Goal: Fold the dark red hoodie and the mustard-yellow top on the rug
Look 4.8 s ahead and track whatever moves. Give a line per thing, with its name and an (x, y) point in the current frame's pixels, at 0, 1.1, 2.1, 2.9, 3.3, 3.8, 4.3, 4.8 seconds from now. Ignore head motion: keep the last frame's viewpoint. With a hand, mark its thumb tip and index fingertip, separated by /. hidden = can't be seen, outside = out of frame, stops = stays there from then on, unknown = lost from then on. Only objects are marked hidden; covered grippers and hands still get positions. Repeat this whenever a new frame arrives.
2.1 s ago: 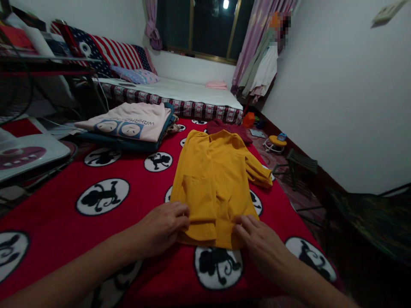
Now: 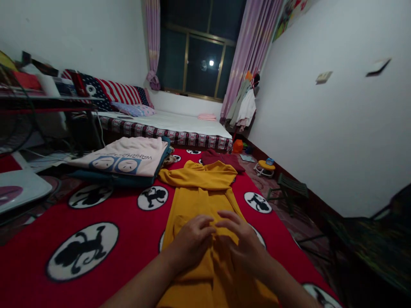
mustard-yellow top: (204, 212) (208, 213) (203, 217) (199, 206) (199, 207) (195, 204) (194, 208) (196, 220)
left hand: (211, 236)/(218, 233) (194, 175)/(196, 177) (184, 147)/(186, 148) (199, 186)/(195, 182) (201, 199)/(199, 196) (185, 189)/(185, 183) (174, 184)/(174, 180) (176, 185)/(177, 181)
right hand: (223, 235)/(216, 228) (251, 255)/(247, 240) (231, 271)/(221, 247) (236, 179)/(227, 166) (226, 171)/(222, 170) (208, 163)/(211, 163) (200, 174)/(200, 170) (210, 200)/(207, 198)

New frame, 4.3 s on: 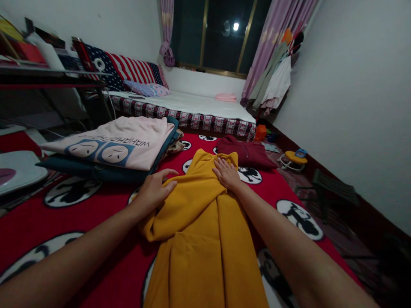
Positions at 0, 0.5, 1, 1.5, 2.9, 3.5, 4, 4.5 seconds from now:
mustard-yellow top: (202, 214) (202, 244) (206, 251) (205, 247) (208, 271) (201, 260) (196, 240) (200, 241)
left hand: (176, 182)/(177, 175) (177, 186)/(180, 178) (215, 209)/(221, 205) (219, 193)/(221, 192) (245, 235)/(237, 233) outside (136, 213)/(137, 194) (135, 196)/(134, 194)
right hand: (213, 168)/(214, 162) (226, 219)/(221, 215) (222, 280)/(227, 279) (228, 255)/(230, 264) outside outside (191, 290)/(202, 235) (219, 181)/(215, 176)

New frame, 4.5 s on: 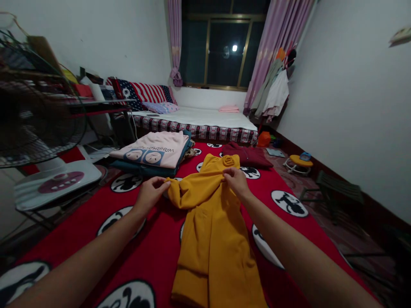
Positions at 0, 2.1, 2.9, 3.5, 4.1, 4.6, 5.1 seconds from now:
mustard-yellow top: (213, 214) (220, 211) (220, 203) stops
left hand: (172, 182)/(168, 182) (217, 225)/(224, 222) (220, 189)/(218, 187) (236, 200)/(233, 200) (217, 187)/(215, 189) (215, 182)/(215, 184) (209, 187)/(217, 179)

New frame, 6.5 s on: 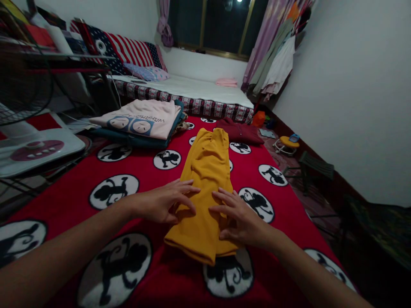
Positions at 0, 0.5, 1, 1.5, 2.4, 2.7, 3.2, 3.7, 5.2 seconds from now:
mustard-yellow top: (207, 180) (207, 182) (208, 180) (210, 178) (207, 179) (206, 179) (206, 179) (213, 167) (212, 165)
left hand: (175, 218)/(195, 215) (192, 220)/(197, 223) (200, 174)/(196, 172) (195, 197)/(198, 193) (199, 214)/(196, 217) (175, 205)/(187, 201) (181, 202)/(201, 204) (195, 156)/(197, 159) (216, 162)/(217, 155)
right hand: (219, 239)/(210, 210) (217, 226)/(208, 230) (220, 180)/(222, 172) (226, 185)/(223, 183) unknown

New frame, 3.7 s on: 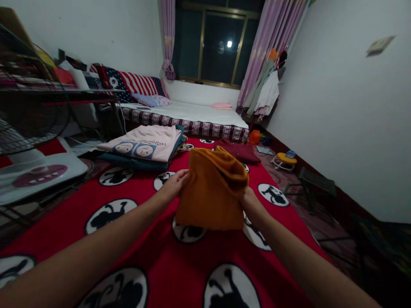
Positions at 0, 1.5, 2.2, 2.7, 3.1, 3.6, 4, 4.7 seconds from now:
left hand: (195, 181)/(197, 182) (216, 184)/(216, 176) (210, 184)/(215, 177) (220, 192)/(215, 176) (212, 178)/(213, 170) (211, 169)/(208, 162) (201, 182)/(198, 173) (211, 195)/(209, 184)
right hand: (228, 192)/(226, 189) (234, 189)/(234, 193) (243, 205)/(246, 211) (222, 190)/(221, 180) (213, 175)/(215, 167) (215, 176)/(219, 168) (218, 180)/(221, 172) (213, 190)/(211, 181)

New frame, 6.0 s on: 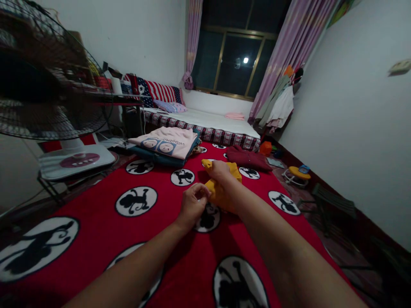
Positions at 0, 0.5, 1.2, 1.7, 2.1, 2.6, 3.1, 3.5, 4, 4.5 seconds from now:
mustard-yellow top: (223, 187) (224, 189) (232, 205) (241, 196) (235, 202) (236, 207) (236, 205) (233, 207) (237, 207) (234, 206)
left hand: (209, 193)/(209, 196) (264, 218)/(272, 218) (211, 172)/(205, 185) (227, 168)/(227, 167) (222, 180)/(214, 174) (231, 185)/(225, 185) (221, 197)/(218, 200) (214, 210)/(209, 214) (237, 185)/(233, 173) (229, 190)/(226, 178)
right hand: (210, 172)/(211, 168) (249, 187)/(248, 190) (242, 187)/(244, 187) (259, 177)/(262, 173) (252, 190)/(255, 185) (227, 175)/(228, 167) (235, 164)/(234, 162) (221, 179)/(216, 175) (246, 178)/(241, 173) (241, 188)/(243, 180)

